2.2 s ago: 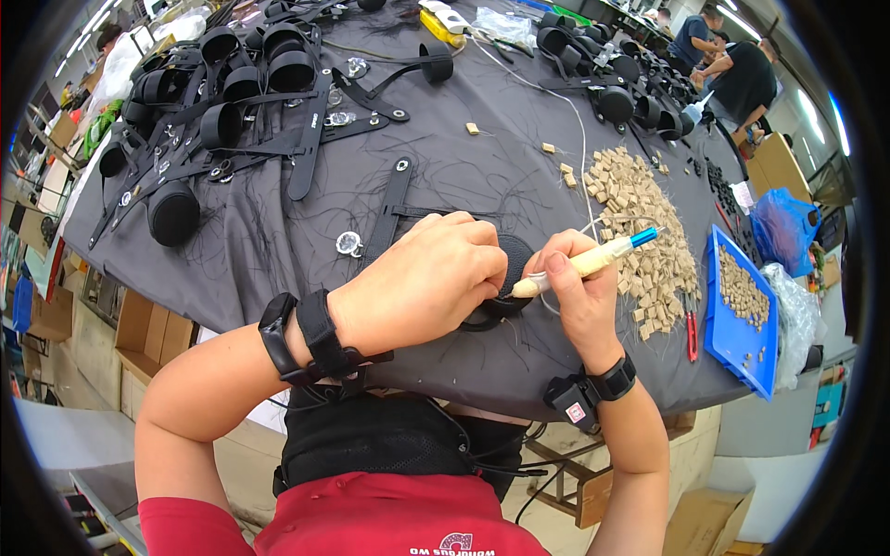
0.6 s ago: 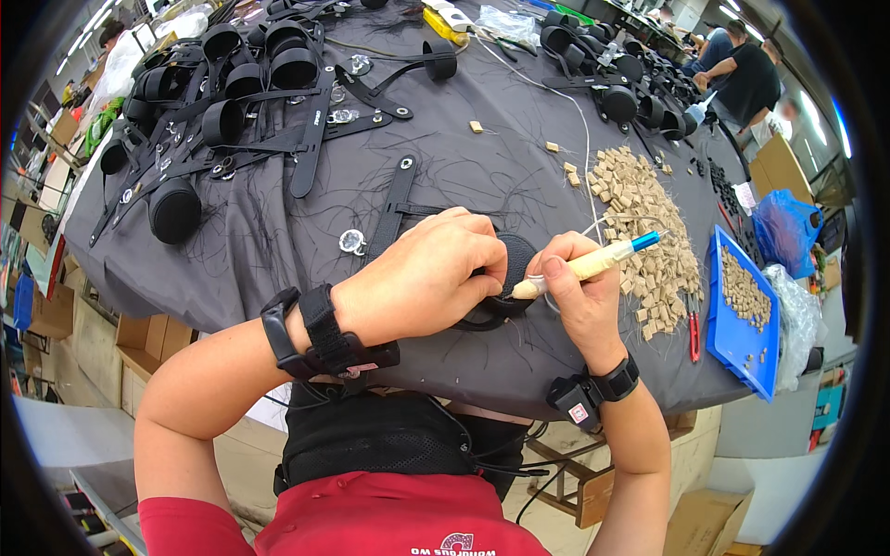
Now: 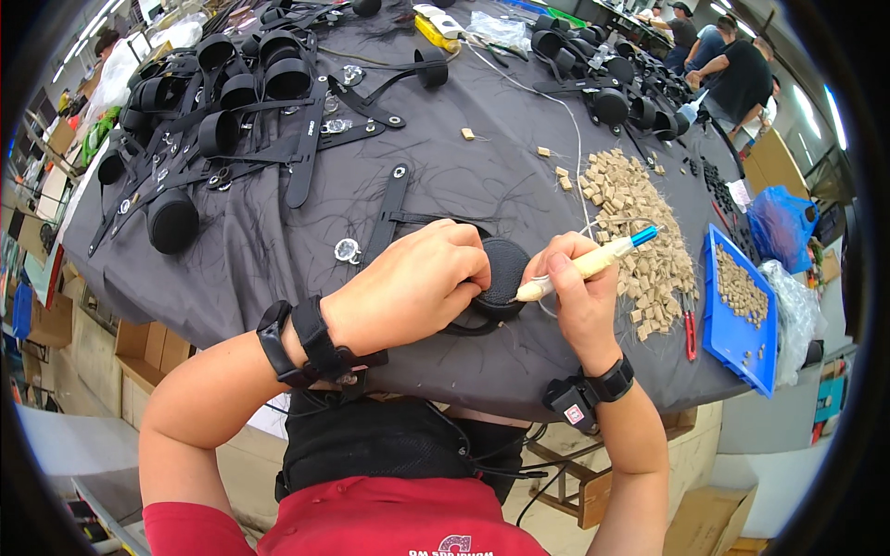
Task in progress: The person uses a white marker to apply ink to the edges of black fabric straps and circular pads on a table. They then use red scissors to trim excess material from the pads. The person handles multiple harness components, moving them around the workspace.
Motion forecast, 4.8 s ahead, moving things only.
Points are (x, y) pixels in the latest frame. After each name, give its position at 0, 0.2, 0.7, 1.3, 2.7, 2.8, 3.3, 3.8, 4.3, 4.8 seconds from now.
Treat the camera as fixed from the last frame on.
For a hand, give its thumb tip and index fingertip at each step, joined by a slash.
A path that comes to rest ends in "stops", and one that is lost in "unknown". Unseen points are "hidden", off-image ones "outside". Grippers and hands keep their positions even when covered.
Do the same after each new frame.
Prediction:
cream corded pen tool with blue end: (585, 264) (586, 265) (583, 268) (584, 268) (630, 267) (623, 266) (578, 280) (548, 299) (629, 226) (588, 249)
black strap harness with round cup: (498, 277) (497, 278) (498, 277) (499, 279) (493, 178) (482, 189) (483, 229) (509, 245) (470, 271) (478, 272)
left hand: (469, 291)/(476, 283) (467, 293)/(477, 286) (469, 292)/(480, 286) (471, 291)/(481, 285) (449, 159)/(512, 166) (435, 164)/(509, 180) (439, 202)/(474, 216) (397, 214)/(428, 199) (427, 202)/(439, 196) (451, 266)/(442, 244)
right hand: (549, 256)/(540, 271) (546, 257)/(538, 272) (540, 261)/(534, 278) (540, 262)/(536, 279) (594, 238)/(620, 215) (576, 242)/(610, 217) (532, 261)/(556, 237) (513, 286)/(532, 264) (608, 197)/(580, 176) (548, 230)/(555, 221)

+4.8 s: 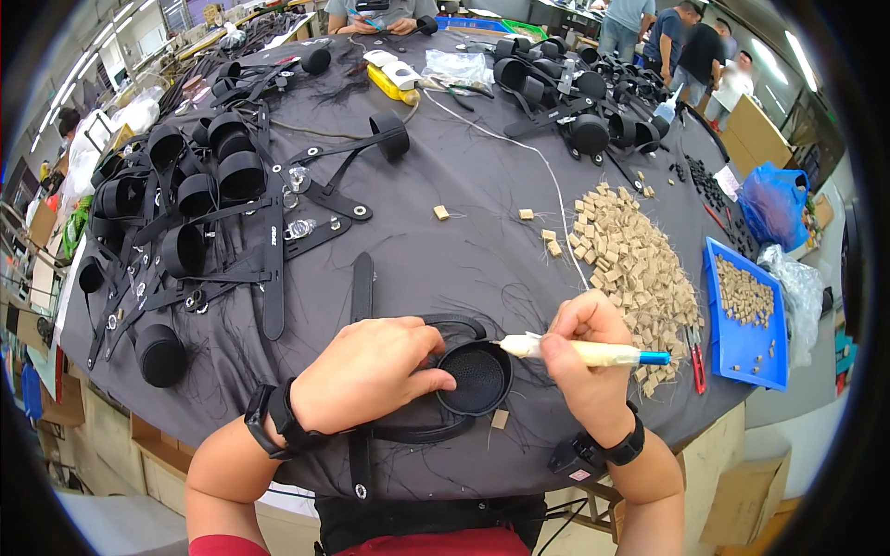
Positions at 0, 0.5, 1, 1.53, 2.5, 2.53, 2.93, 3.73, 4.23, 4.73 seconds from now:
cream corded pen tool with blue end: (584, 352) (588, 332) (536, 332) (546, 326) (567, 365) (566, 368) (536, 362) (530, 372) stops
left hand: (444, 378)/(431, 353) (444, 367)/(428, 361) (442, 365)/(420, 366) (436, 357)/(412, 362) (437, 367)/(436, 360) (437, 367)/(436, 360) (436, 354)/(435, 347) (442, 349)/(438, 343) stops
right hand: (540, 338)/(546, 325) (542, 330)/(552, 304) (502, 345)/(510, 315) (503, 334)/(515, 304) (529, 358)/(522, 325) (521, 369)/(517, 339) (495, 364)/(513, 354) (499, 380)/(510, 354) stops

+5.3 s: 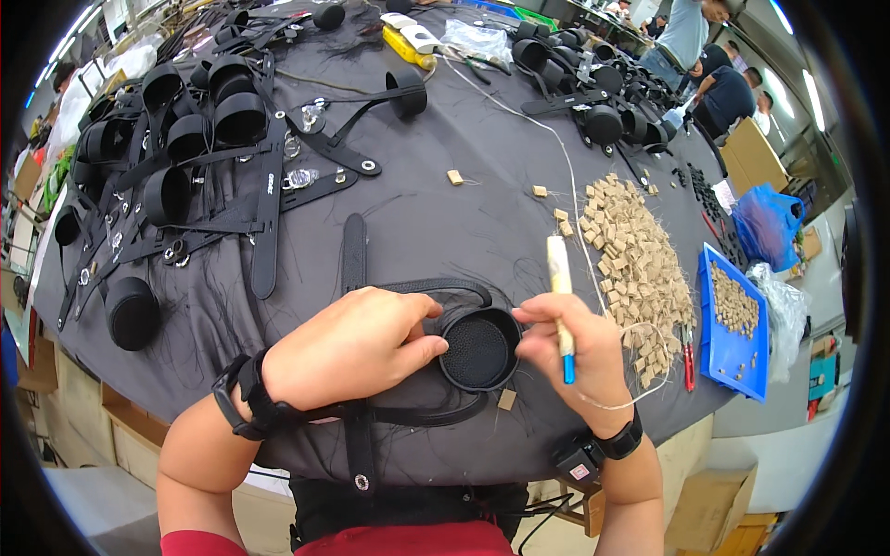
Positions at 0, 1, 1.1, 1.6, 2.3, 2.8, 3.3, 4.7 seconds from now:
cream corded pen tool with blue end: (562, 309) (557, 317) (555, 317) (548, 315) (537, 321) (527, 329) stops
black strap harness with round cup: (478, 349) (484, 357) (483, 357) (477, 351) (467, 355) (461, 360) stops
left hand: (437, 347)/(435, 313) (438, 360)/(447, 364) (437, 360)/(444, 364) (425, 339)/(458, 308) (407, 367)/(453, 334) (403, 373)/(456, 334) (391, 368)/(441, 341) (425, 348)/(427, 311)
right hand: (509, 352)/(530, 297) (493, 404)/(524, 314) (491, 406)/(523, 315) (485, 401)/(513, 308) (472, 402)/(506, 321) (466, 405)/(497, 317) (463, 402)/(499, 322) (453, 407)/(495, 325)

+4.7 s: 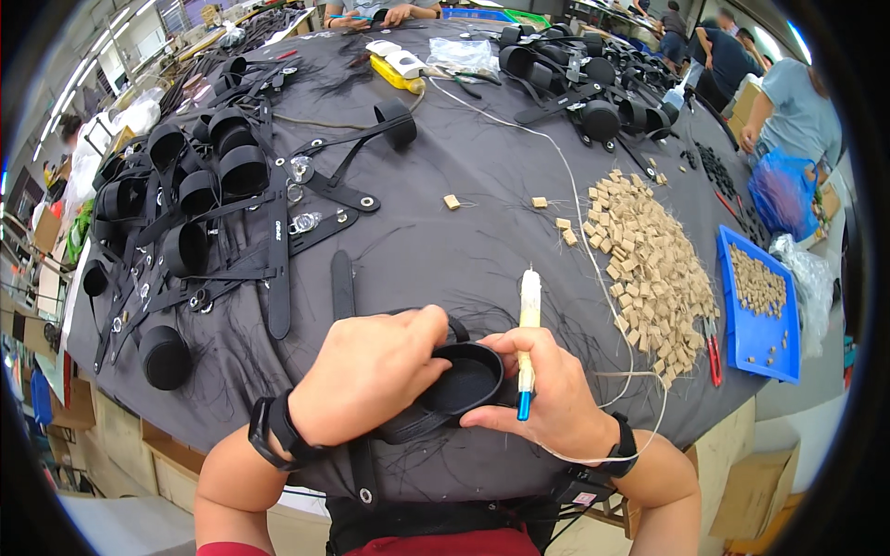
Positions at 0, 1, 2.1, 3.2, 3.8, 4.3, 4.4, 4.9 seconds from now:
cream corded pen tool with blue end: (528, 345) (516, 350) (507, 338) (731, 392) (700, 410) (709, 402) (712, 396) (713, 391)
black strap harness with round cup: (460, 379) (461, 380) (455, 379) (431, 361) stops
left hand: (433, 372)/(430, 338) (447, 355)/(450, 342) (433, 356)/(445, 332) (412, 344)/(409, 330) (410, 338)/(411, 321) stops
right hand: (461, 426)/(496, 345) (459, 421)/(491, 344) (472, 415)/(499, 342) (706, 330)/(652, 356) (668, 401)/(687, 385) (681, 392)/(697, 377) (682, 384)/(697, 366) (700, 363)/(709, 354)

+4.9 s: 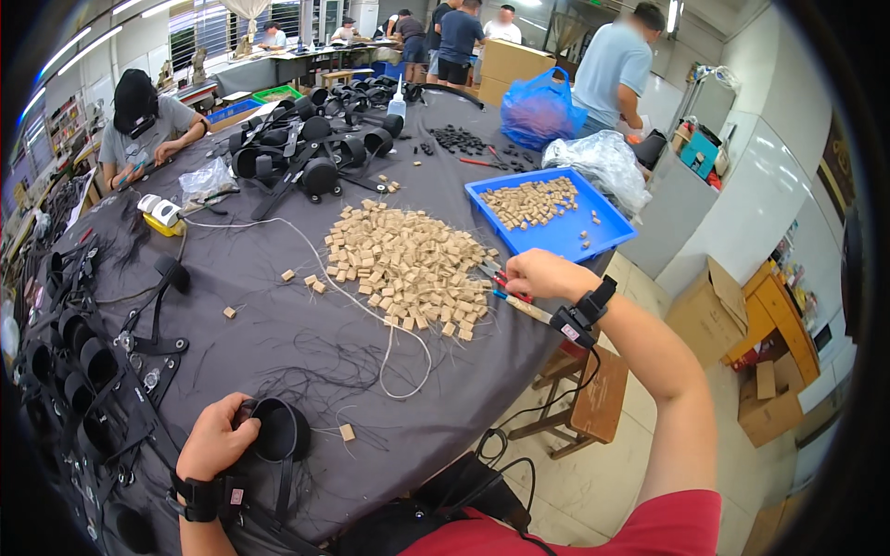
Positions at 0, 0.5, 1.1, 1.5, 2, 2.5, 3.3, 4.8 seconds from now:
black strap harness with round cup: (278, 430) (286, 424) (290, 420) (293, 420) stops
red thread scissors: (506, 282) (501, 261) (251, 414) (240, 416) (238, 417) (237, 416) (242, 407) (238, 409)
left hand: (254, 424)/(252, 413) (264, 419)/(267, 410) (265, 416)/(264, 420) (267, 417)/(265, 420) (270, 414)/(269, 424) (270, 415)/(270, 424) (274, 421)/(275, 424) (270, 424)/(272, 422)
right hand: (509, 295)/(515, 282) (514, 249)/(517, 248) (306, 404)/(294, 384) (293, 403)/(297, 390) (297, 390)/(294, 387) (293, 387)/(292, 386) (292, 392)/(289, 373) (297, 399)/(294, 375)

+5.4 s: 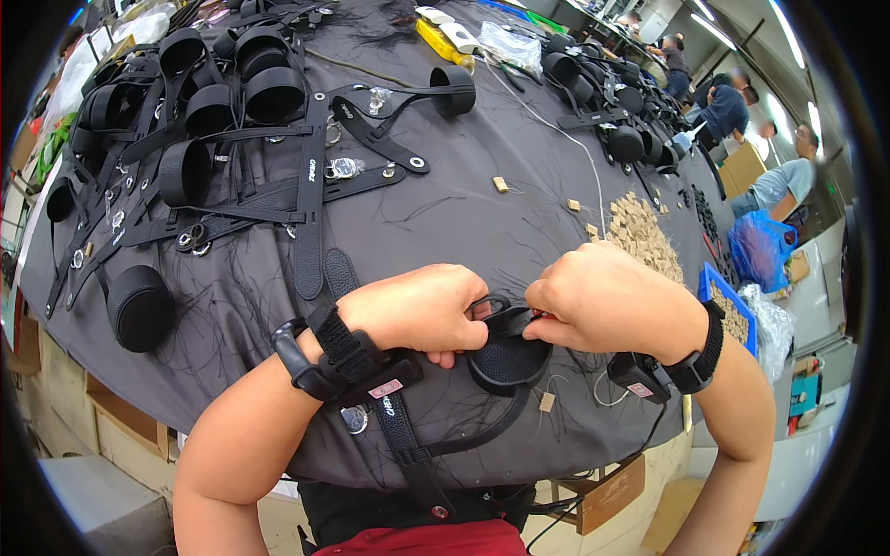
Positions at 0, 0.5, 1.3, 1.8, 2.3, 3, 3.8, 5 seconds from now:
red thread scissors: (520, 317) (521, 321) (533, 317) (528, 324) (527, 326) (534, 337) (548, 337) (538, 339)
left hand: (474, 333)/(465, 330) (474, 334)/(467, 329) (478, 336)/(469, 330) (481, 337)/(470, 332) (484, 337)/(476, 332) (498, 334)/(480, 334) stops
right hand: (539, 337)/(561, 313) (541, 338)/(565, 319) (535, 338)/(566, 313) (540, 339)/(571, 317) (537, 344)/(573, 330) (537, 350)/(567, 332) (545, 349)/(556, 326) (542, 360)/(574, 341)

